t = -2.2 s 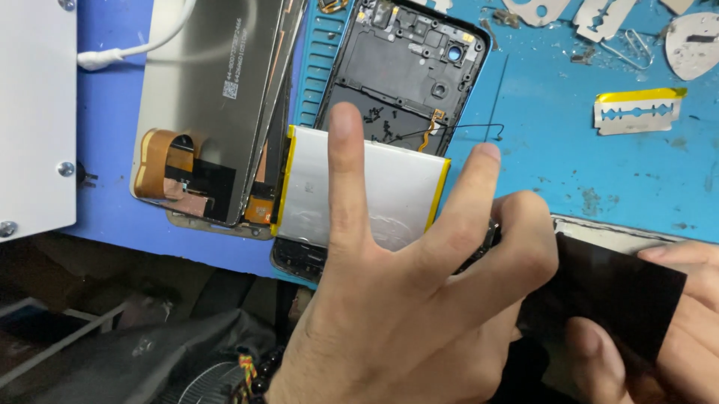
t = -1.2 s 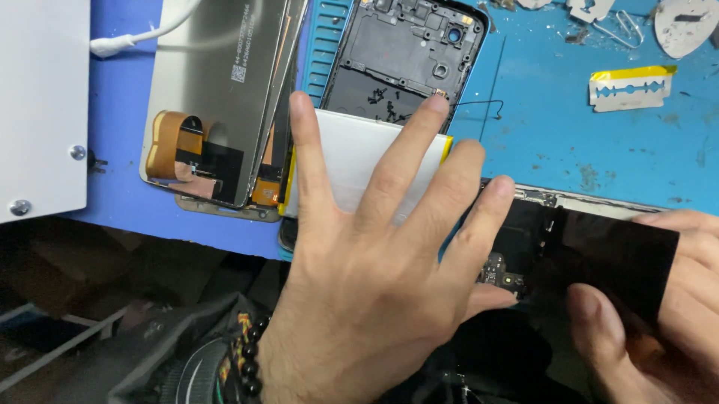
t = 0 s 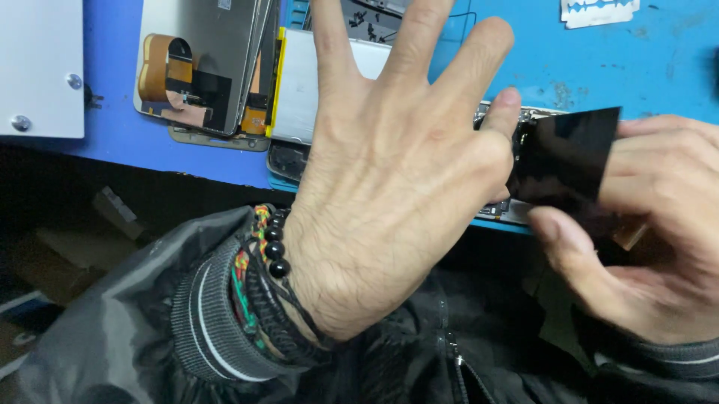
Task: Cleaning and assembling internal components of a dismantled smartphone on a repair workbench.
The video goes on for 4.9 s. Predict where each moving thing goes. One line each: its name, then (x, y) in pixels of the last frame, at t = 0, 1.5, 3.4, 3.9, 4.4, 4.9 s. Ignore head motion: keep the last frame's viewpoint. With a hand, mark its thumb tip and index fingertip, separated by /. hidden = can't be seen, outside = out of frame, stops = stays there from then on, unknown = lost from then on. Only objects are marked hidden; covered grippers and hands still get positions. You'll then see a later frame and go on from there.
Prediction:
black graphite film sheet: (567, 160) (479, 146) (500, 115) (487, 129) (516, 148) (517, 148)
black flex ribbon cable with labels: (618, 228) (620, 187) hidden hidden (638, 211) (627, 205)
left hand: (491, 134)/(469, 125) (525, 259)/(477, 183) (468, 189)/(485, 176) (512, 203)/(489, 194) (495, 221)/(524, 186) (495, 211)/(515, 185)
right hand: (540, 208)/(569, 174) (535, 216)/(554, 185) unknown

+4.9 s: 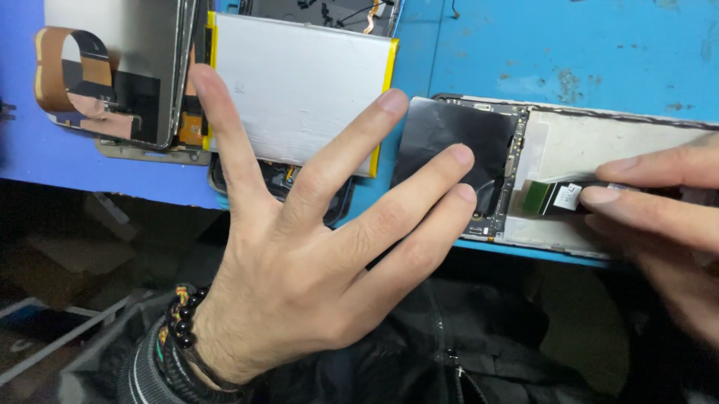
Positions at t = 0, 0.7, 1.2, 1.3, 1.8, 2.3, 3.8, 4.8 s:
black graphite film sheet: (453, 154) (439, 143) (440, 150) stops
black flex ribbon cable with labels: (607, 202) (581, 209) (578, 216) (577, 215) (578, 214) (573, 207) (577, 198) (576, 197)
left hand: (432, 230)/(451, 200) (458, 251)/(474, 236) (470, 255)/(469, 229) (471, 254)/(471, 232) (475, 261)/(472, 234) (485, 249)/(467, 226) (497, 244)/(477, 232) (492, 278)/(486, 210)
right hand: (596, 224)/(588, 199) (589, 224)/(571, 202) (598, 231)/(574, 208) (595, 229)/(575, 208) (584, 236)/(565, 211) (578, 229)/(560, 205) (558, 220)/(564, 194) (558, 219)/(561, 192)

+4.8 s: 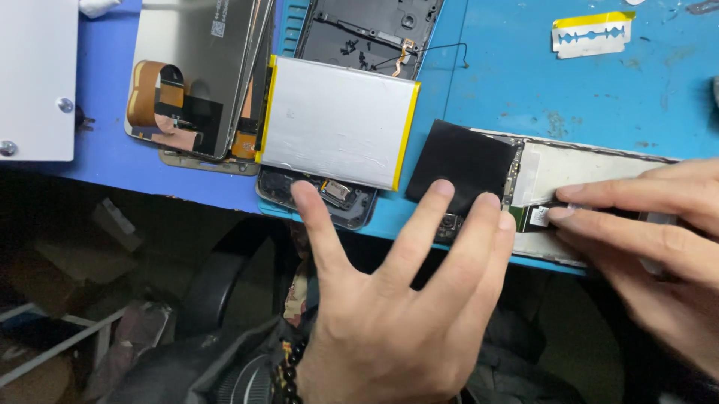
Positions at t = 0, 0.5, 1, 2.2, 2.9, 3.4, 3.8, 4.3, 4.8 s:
black graphite film sheet: (460, 168) (466, 170) (457, 172) (464, 177) (463, 174) (462, 173) (475, 171) (497, 180) (510, 184)
black flex ribbon cable with labels: (577, 217) (580, 216) (583, 216) (574, 217) (569, 219) (566, 218) (558, 216) (558, 216) (592, 225)
left hand: (503, 281)/(499, 221) (490, 251)/(482, 213) (466, 255)/(481, 225) (466, 303)/(472, 251) (464, 283)/(506, 213) (455, 274)/(469, 244) (474, 324)/(492, 223) (485, 305)/(536, 234) (504, 270)/(547, 224)
right hand: (562, 237)/(564, 212) (561, 235)/(561, 210) (568, 243)/(563, 211) (571, 247)/(564, 214) (577, 246)/(564, 217) (584, 252)/(566, 214) (623, 223)/(648, 187) outside (672, 270)/(692, 233)

